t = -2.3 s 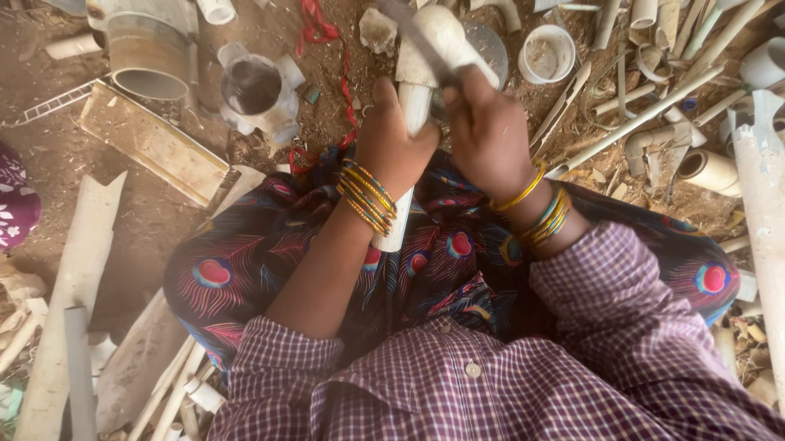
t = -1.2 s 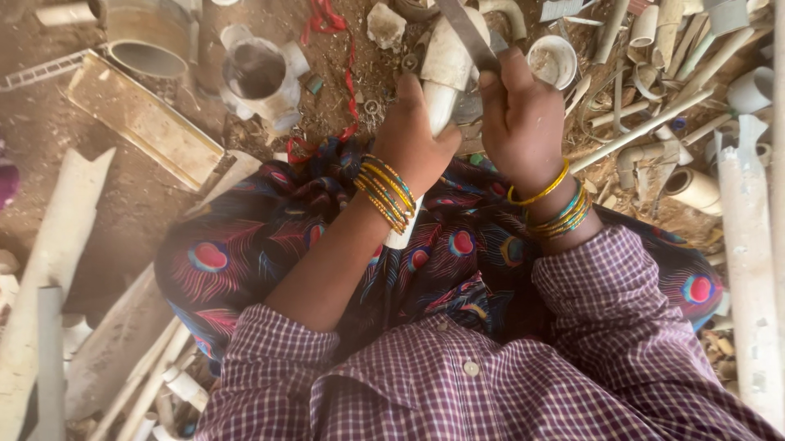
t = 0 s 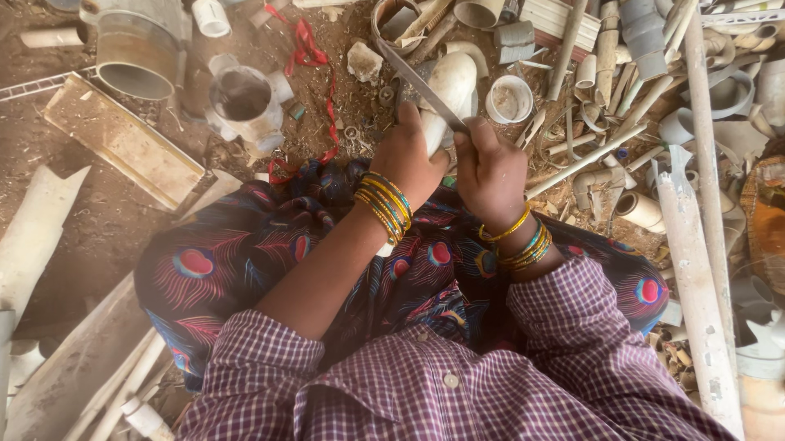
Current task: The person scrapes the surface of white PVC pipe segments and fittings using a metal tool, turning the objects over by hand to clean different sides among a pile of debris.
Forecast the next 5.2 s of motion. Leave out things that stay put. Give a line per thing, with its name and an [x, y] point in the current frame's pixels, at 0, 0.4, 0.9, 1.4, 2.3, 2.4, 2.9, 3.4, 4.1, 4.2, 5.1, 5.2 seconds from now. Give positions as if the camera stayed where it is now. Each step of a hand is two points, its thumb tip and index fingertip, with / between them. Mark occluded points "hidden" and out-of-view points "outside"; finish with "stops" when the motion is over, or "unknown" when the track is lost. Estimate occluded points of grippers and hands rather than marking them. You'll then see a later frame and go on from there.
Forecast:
white L-shaped PVC pipe with elbow: [454, 76] [451, 72] [454, 75] [458, 73] [458, 73] [446, 79] [458, 76] [439, 65] [450, 75] [457, 76] [459, 68] [458, 68]
metal knife: [435, 99] [441, 87] [445, 99] [432, 96] [440, 91] [477, 75] [442, 95] [471, 73] [471, 68] [445, 82] [476, 76] [475, 69]
left hand: [441, 149]/[416, 118] [442, 146]/[413, 116] [441, 148]/[417, 119] [443, 146]/[418, 118] [443, 149]/[419, 119] [444, 151]/[419, 118] [443, 152]/[418, 119] [436, 138]/[399, 107] [455, 139]/[434, 128] [454, 140]/[433, 129] [462, 135]/[442, 124] [463, 133]/[444, 125]
right hand: [461, 132]/[462, 129] [472, 122]/[474, 117] [476, 118]/[479, 115] [465, 125]/[469, 119] [465, 125]/[464, 120] [474, 117]/[469, 116] [476, 115]/[482, 118] [480, 117]/[475, 118] [479, 114]/[477, 108] [476, 119]/[472, 110] stops

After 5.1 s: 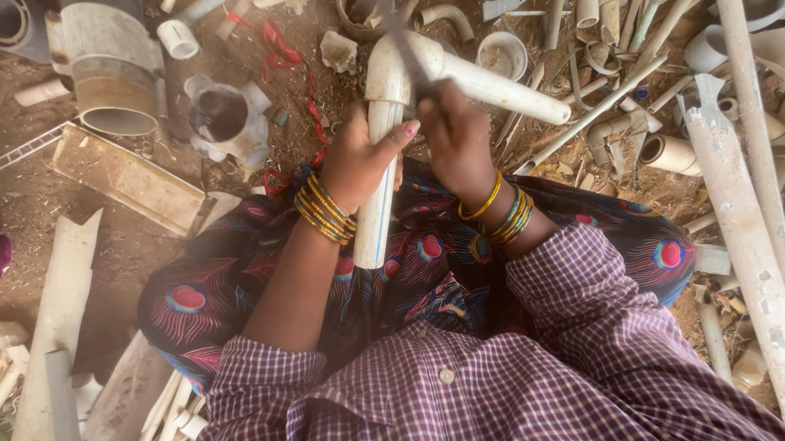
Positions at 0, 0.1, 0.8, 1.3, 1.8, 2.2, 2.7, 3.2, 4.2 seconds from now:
white L-shaped PVC pipe with elbow: [391, 56] [389, 57] [386, 52] [380, 59] [364, 105] [357, 116] [362, 117] [368, 112] [359, 112]
metal knife: [410, 61] [409, 54] [384, 67] [390, 51] [368, 88] [364, 81] [339, 108] [367, 71] [341, 106]
left hand: [411, 127]/[392, 118] [410, 125]/[394, 118] [376, 112]/[391, 122] [369, 110]/[397, 117] [357, 135]/[381, 143] [343, 142]/[372, 150] [342, 143]/[374, 150] stops
right hand: [423, 106]/[418, 100] [425, 101]/[423, 101] [414, 108]/[418, 101] [415, 107]/[413, 88] [402, 118]/[405, 103] [395, 126]/[393, 112] [389, 134]/[384, 116] [398, 115]/[400, 104] [396, 126]/[396, 118]

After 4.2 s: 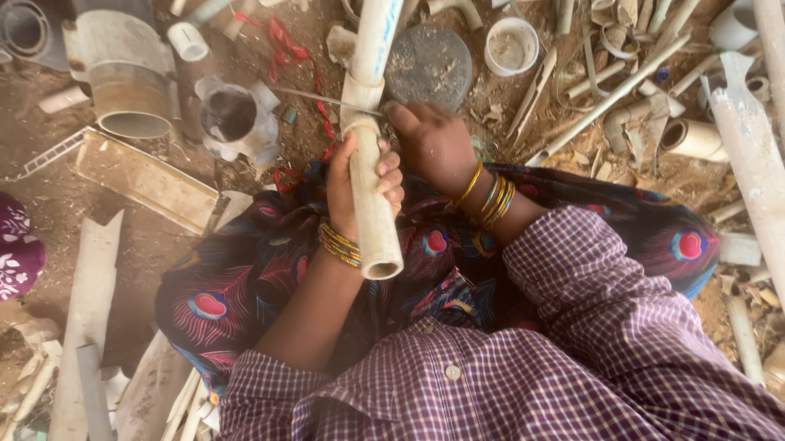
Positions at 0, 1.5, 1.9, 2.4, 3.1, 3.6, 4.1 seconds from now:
metal knife: [341, 103] [336, 102] [348, 86] [351, 89] [334, 100] [339, 94] [355, 102]
left hand: [348, 137]/[380, 148] [352, 134]/[379, 147] [353, 136]/[378, 141] [360, 135]/[392, 156] [369, 138]/[390, 148] [365, 138]/[390, 147] [350, 135]/[380, 148]
right hand: [398, 121]/[397, 113] [391, 126]/[384, 116] [390, 118]/[383, 114] [384, 121]/[381, 116] [386, 123]/[388, 113] [382, 132]/[383, 119] [393, 122]/[394, 116]

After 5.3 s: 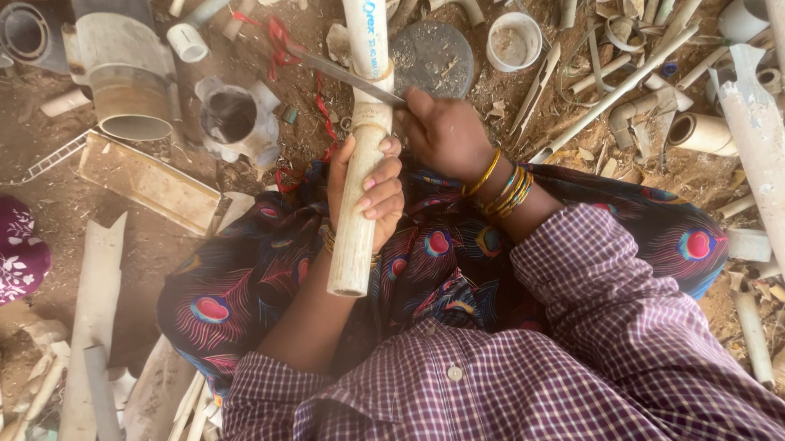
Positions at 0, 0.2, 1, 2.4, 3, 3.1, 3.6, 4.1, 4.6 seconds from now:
white L-shaped PVC pipe with elbow: [373, 105] [373, 104] [378, 103] [382, 105] [379, 109] [383, 109] [426, 134] [412, 142] [407, 141]
metal knife: [358, 82] [352, 105] [354, 120] [363, 91] [358, 120] [364, 92] [473, 78] [457, 66] [432, 89]
left hand: [348, 140]/[380, 148] [350, 137]/[380, 149] [348, 137]/[379, 149] [354, 140]/[386, 153] [349, 143]/[379, 156] [353, 144]/[382, 158] [396, 152]/[428, 179] [408, 154]/[390, 116] [388, 138]/[388, 114]
right hand: [398, 121]/[407, 116] [397, 124]/[405, 118] [406, 128]/[416, 119] [406, 126]/[415, 115] [405, 133]/[415, 122] [410, 116]/[420, 112] [432, 100]/[445, 33] [413, 89]/[434, 66] [456, 131]/[457, 133]

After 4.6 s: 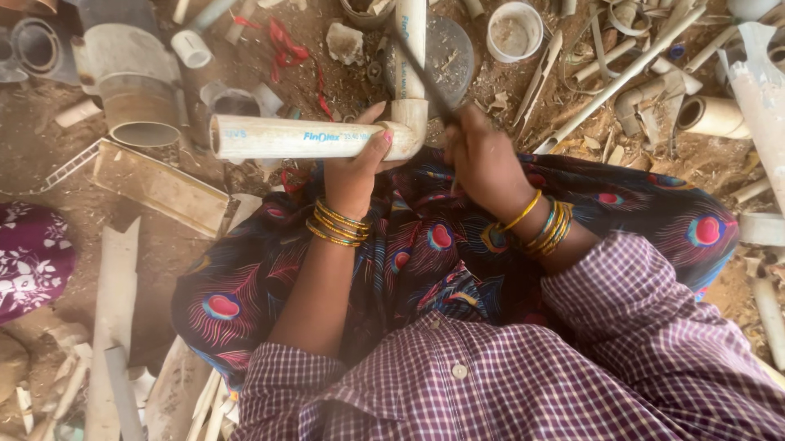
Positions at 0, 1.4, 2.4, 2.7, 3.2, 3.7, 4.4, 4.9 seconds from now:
metal knife: [428, 83] [401, 85] [403, 106] [390, 104] [400, 93] [402, 93] [410, 100] [410, 95]
left hand: [385, 135]/[384, 110] [372, 132]/[377, 114] [381, 140]/[381, 118] [403, 154]/[390, 118] [408, 153]/[393, 123] [400, 149]/[391, 128] [386, 140]/[385, 125] [386, 137]/[388, 121]
right hand: [453, 125]/[454, 127] [427, 150]/[437, 126] [431, 143]/[436, 135] [436, 141]/[442, 132] [435, 137]/[441, 131] [437, 144]/[445, 138] [433, 147]/[443, 140] [434, 144]/[445, 127]

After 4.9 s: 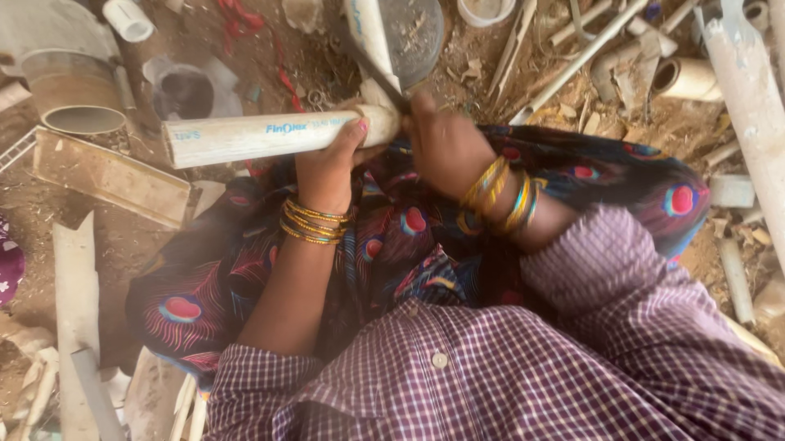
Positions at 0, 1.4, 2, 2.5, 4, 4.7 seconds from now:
white L-shaped PVC pipe with elbow: [380, 121] [373, 119] [394, 164] [391, 158] [260, 140] [245, 141]
metal knife: [380, 78] [367, 112] [402, 77] [415, 44] [374, 59] [353, 79]
left hand: [358, 125]/[359, 108] [317, 114]/[341, 108] [361, 149]/[365, 139] [350, 143]/[351, 132] [316, 129]/[294, 94] [305, 134]/[284, 97]
right hand: [408, 131]/[419, 112] [397, 134]/[411, 130] [432, 100]/[437, 97] [432, 96]/[437, 68] [387, 106]/[397, 91] [379, 121]/[382, 106]

